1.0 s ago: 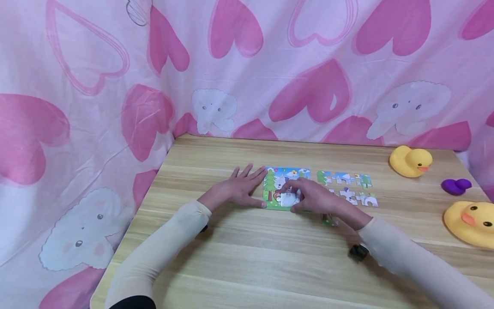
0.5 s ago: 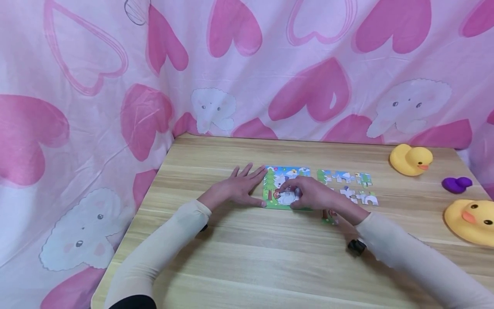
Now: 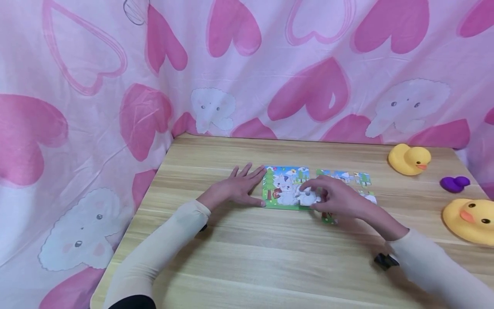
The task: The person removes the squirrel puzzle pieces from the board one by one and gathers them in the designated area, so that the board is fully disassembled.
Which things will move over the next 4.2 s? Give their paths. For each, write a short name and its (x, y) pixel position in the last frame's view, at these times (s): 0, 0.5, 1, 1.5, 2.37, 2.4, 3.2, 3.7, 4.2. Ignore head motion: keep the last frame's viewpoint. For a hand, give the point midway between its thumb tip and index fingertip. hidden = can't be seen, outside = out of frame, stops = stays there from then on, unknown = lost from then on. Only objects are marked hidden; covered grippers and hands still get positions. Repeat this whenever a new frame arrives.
white squirrel-body puzzle piece: (308, 197) (346, 213) (352, 219) stops
green and white corner puzzle piece: hidden (306, 204) (306, 204) (306, 204) (304, 202) (304, 202) (304, 199) (342, 204) (374, 220)
right hand: (307, 201) (346, 216) (350, 221) (319, 205) (302, 199) (302, 199) (303, 201) (346, 205) (376, 222)

